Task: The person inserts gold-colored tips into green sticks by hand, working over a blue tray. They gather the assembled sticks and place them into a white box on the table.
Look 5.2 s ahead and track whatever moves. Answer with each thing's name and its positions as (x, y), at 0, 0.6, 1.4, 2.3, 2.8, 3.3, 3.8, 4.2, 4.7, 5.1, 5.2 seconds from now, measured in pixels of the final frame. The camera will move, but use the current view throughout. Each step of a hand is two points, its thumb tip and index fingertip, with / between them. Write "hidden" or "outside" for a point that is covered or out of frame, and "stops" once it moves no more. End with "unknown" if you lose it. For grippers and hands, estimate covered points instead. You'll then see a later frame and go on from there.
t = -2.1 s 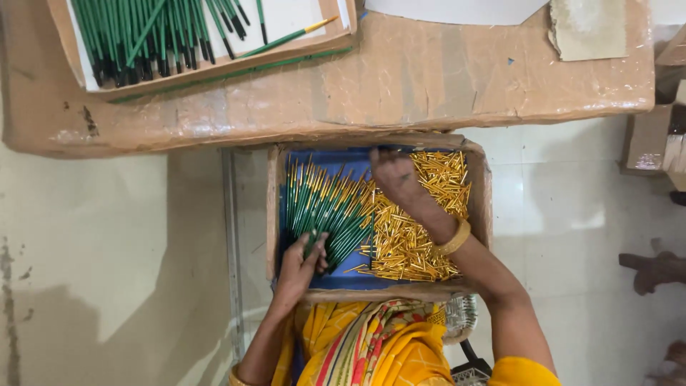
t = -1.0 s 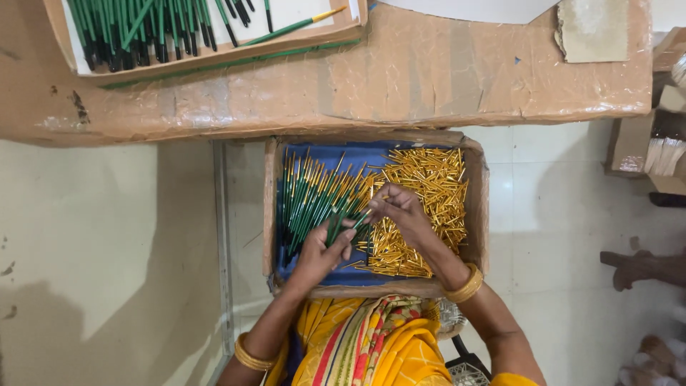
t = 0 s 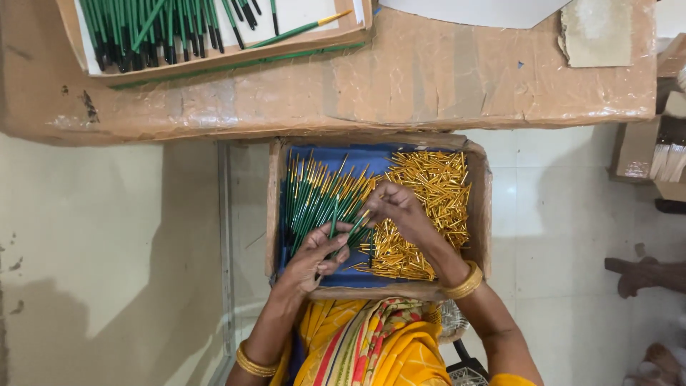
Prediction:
bundle of gold-tipped green sticks: (324, 202) (324, 202) (324, 202) (318, 208) (327, 203) (329, 176) (337, 202) (335, 201) (338, 190) outside outside
single green stick: (348, 236) (315, 230) hidden hidden hidden hidden hidden hidden hidden hidden hidden
single green stick: (333, 220) (341, 226) (350, 236) hidden hidden hidden hidden hidden hidden hidden hidden
left hand: (342, 237)/(350, 230) (318, 243)/(323, 231) (344, 241)/(356, 240) (345, 251)/(303, 201) (337, 242)/(298, 189) (314, 212)/(304, 182) (346, 224)/(326, 186) (346, 210)/(327, 177) (342, 196)/(326, 173) outside outside
right hand: (374, 199)/(372, 203) (393, 168)/(393, 166) (373, 205)/(371, 209) (352, 216)/(349, 211) (361, 205)/(356, 201) (361, 202)/(357, 200) (319, 241)/(335, 180) (315, 230)/(329, 171) (321, 223)/(331, 168) (351, 205)/(346, 162) (350, 198)/(348, 166)

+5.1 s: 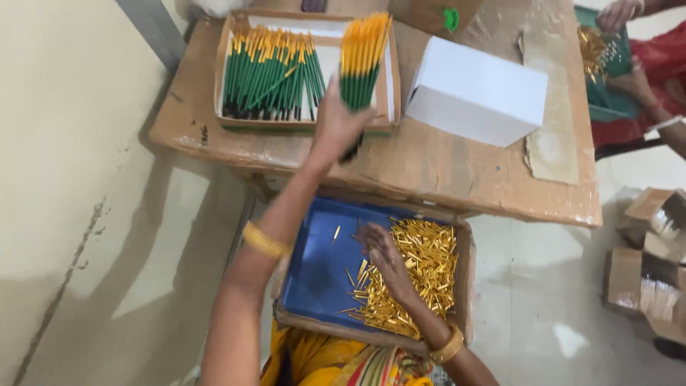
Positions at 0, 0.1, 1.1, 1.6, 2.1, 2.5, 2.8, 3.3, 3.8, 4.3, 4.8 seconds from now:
bundle of gold-tipped green sticks: (360, 75) (353, 46) (340, 70) stops
brown cardboard carton: (434, 15) (434, 15) (434, 15) (434, 15) (434, 15) (434, 15) (434, 15) (434, 15) (434, 15) outside outside
single gold-tipped green stick: (353, 126) (353, 126) (353, 126) (353, 126) (353, 126) (353, 126) (353, 126) (369, 108) (324, 55) hidden hidden
left hand: (374, 110)/(353, 76) (363, 73)/(334, 45) (364, 107)/(364, 111) (364, 107)/(362, 110) (364, 128)/(361, 126) (357, 133)/(352, 126) (350, 127)/(354, 123) (354, 118)/(354, 111) (337, 52)/(332, 45) outside (428, 3)/outside
right hand: (372, 253)/(370, 224) (371, 251)/(370, 229) (364, 325)/(359, 313) unknown

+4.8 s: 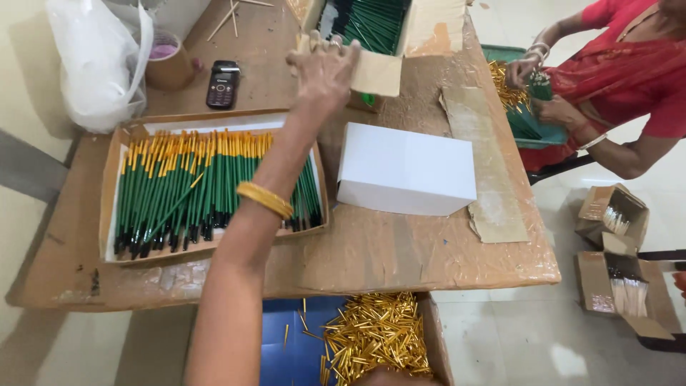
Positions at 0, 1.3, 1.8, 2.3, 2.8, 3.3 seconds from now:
bundle of plain green sticks: hidden (368, 27) (374, 128) (381, 226) (388, 319) (362, 337)
white paper wrapper: hidden hidden hidden hidden (340, 329) (328, 384)
brown cardboard carton: (375, 41) (365, 44) (361, 46) (360, 72) hidden hidden
left hand: (341, 73)/(349, 50) (344, 93)/(353, 57) (340, 94)/(351, 55) (334, 99)/(355, 47) (362, 313)/(359, 294) (363, 321)/(372, 309)

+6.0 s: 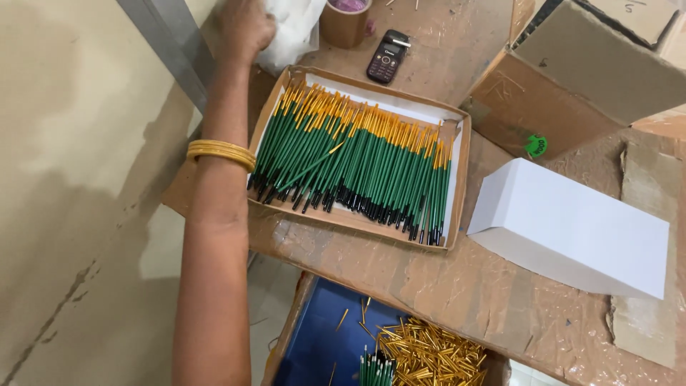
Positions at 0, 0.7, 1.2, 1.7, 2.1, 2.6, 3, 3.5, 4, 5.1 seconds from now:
white paper wrapper: (281, 16) (295, 44) hidden hidden hidden hidden hidden hidden hidden hidden
left hand: (268, 14)/(259, 7) (289, 23)/(279, 19) (281, 119)/(293, 117) (373, 382)/(381, 378) outside outside/(386, 384) outside outside outside outside

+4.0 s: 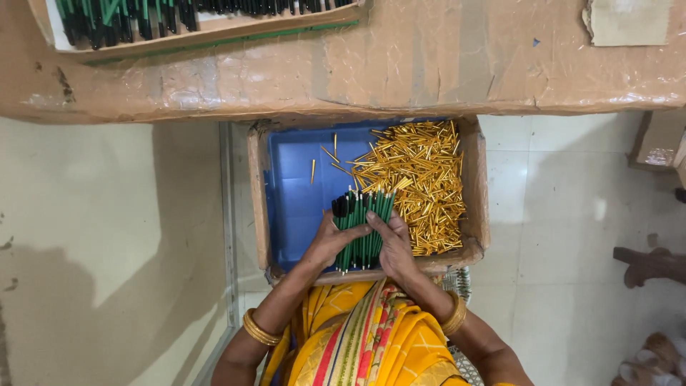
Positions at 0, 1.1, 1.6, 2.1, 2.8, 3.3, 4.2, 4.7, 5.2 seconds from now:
bundle of plain green sticks: (360, 231) (346, 227) (352, 232) (354, 236) (348, 235) (359, 230) (359, 231) (359, 232) (360, 238)
left hand: (371, 227)/(368, 214) (361, 216)/(360, 204) (362, 225)/(340, 210) (365, 227)/(362, 216) (366, 227)/(363, 219) (364, 231)/(345, 213) (370, 230)/(368, 218) (365, 224)/(357, 213) (363, 223)/(363, 216)
right hand: (371, 216)/(371, 212) (377, 242)/(372, 237) (393, 206)/(391, 204) (376, 279)/(357, 240) (381, 227)/(387, 224) (377, 211)/(373, 214) (374, 215)/(375, 208) (389, 229)/(389, 226) (378, 257)/(371, 244)

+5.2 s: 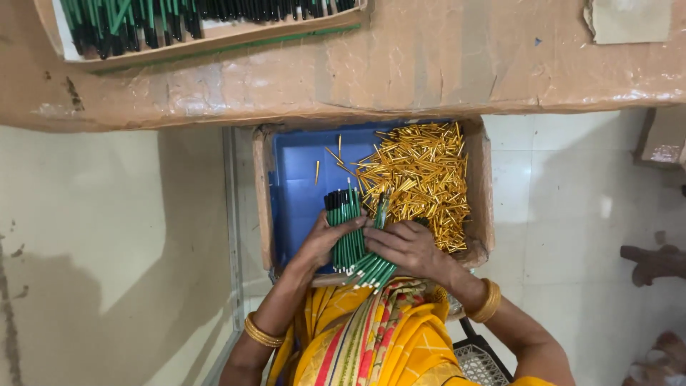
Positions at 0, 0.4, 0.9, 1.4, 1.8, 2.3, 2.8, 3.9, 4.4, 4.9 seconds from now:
bundle of plain green sticks: (358, 236) (361, 230) (353, 238) (356, 231) (352, 240) (352, 243) (361, 228) (366, 258) (498, 114) (493, 49)
left hand: (361, 221)/(361, 214) (366, 230)/(366, 221) (365, 224)/(365, 219) (354, 226)/(365, 212) (348, 235)/(357, 209) (347, 239)/(355, 219) (355, 245)/(361, 212) (350, 177)/(386, 195) (413, 169)/(427, 141) (534, 102)/outside
right hand: (377, 254)/(369, 241) (383, 216)/(387, 224) (367, 248)/(371, 235) (382, 222)/(382, 221) (372, 276)/(353, 238) (379, 252)/(354, 240) (360, 232)/(361, 223) (370, 242)/(350, 224) (449, 120)/(446, 109) (460, 87)/(454, 27)

